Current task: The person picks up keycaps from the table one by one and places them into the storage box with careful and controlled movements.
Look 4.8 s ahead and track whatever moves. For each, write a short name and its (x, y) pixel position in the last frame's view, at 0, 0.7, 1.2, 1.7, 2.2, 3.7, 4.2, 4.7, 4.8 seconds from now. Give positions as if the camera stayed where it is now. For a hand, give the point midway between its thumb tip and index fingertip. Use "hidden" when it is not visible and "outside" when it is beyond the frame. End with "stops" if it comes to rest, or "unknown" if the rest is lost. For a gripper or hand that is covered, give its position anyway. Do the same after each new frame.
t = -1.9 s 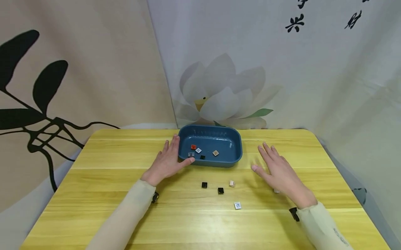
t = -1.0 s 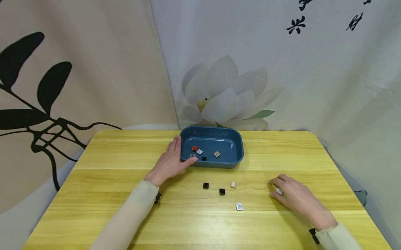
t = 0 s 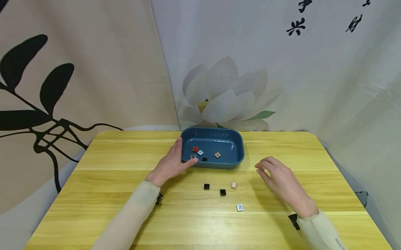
white keycap: (261, 169) (236, 151) (228, 150) (225, 151) hidden (225, 157) stops
right hand: (254, 170) (229, 154) (220, 151) (217, 153) (217, 153) (227, 188) (227, 209) (232, 211) (233, 211)

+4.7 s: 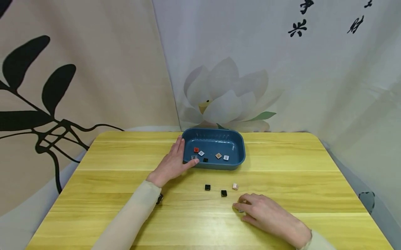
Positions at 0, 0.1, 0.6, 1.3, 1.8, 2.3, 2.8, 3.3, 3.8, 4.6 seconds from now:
white keycap: (241, 210) (241, 210) (242, 212) (240, 202) (237, 190) (232, 172) (224, 157) (220, 152) (216, 150) (213, 151)
right hand: (233, 212) (234, 212) (236, 212) (235, 202) (232, 190) (226, 173) (218, 159) (214, 154) (210, 152) (207, 152)

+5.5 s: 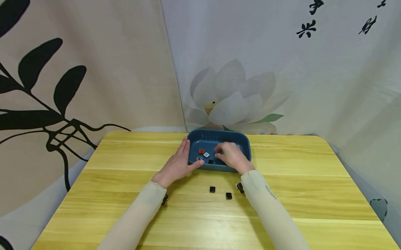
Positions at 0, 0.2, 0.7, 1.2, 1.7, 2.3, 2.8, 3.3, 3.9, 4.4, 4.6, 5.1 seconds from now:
pale cream keycap: (239, 187) (239, 187) (239, 187) (239, 187) (239, 187) hidden hidden (238, 190) (240, 191) (239, 180) (238, 173) (236, 165)
right hand: (211, 153) (213, 150) (221, 150) (226, 159) (228, 169) (228, 183) (229, 190) (232, 191) (235, 192) (234, 181) (234, 176) (232, 168)

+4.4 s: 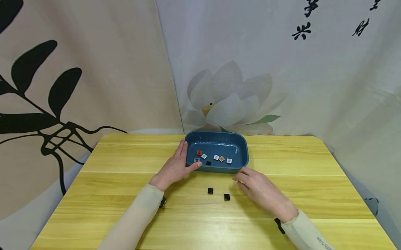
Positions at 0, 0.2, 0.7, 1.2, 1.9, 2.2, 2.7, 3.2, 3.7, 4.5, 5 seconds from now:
pale cream keycap: (237, 181) (236, 175) (234, 166) (230, 159) (226, 156) (223, 156) (220, 158) (218, 160) (217, 162) (215, 166) (215, 166)
right hand: (232, 182) (231, 177) (229, 169) (225, 162) (221, 157) (219, 157) (215, 155) (214, 156) (214, 156) (213, 180) (213, 195)

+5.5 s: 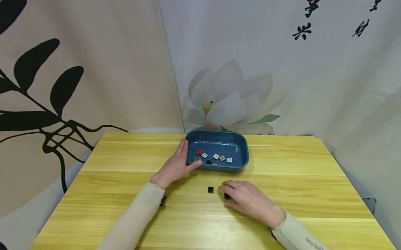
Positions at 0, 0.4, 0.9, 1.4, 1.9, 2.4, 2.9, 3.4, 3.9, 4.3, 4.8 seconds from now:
black keycap: (227, 196) (227, 198) (228, 196) (230, 185) (234, 173) (234, 159) (232, 150) (229, 152) (226, 155) stops
right hand: (217, 197) (220, 199) (222, 196) (225, 185) (228, 174) (227, 160) (225, 151) (222, 152) (220, 151) (213, 164) (202, 192)

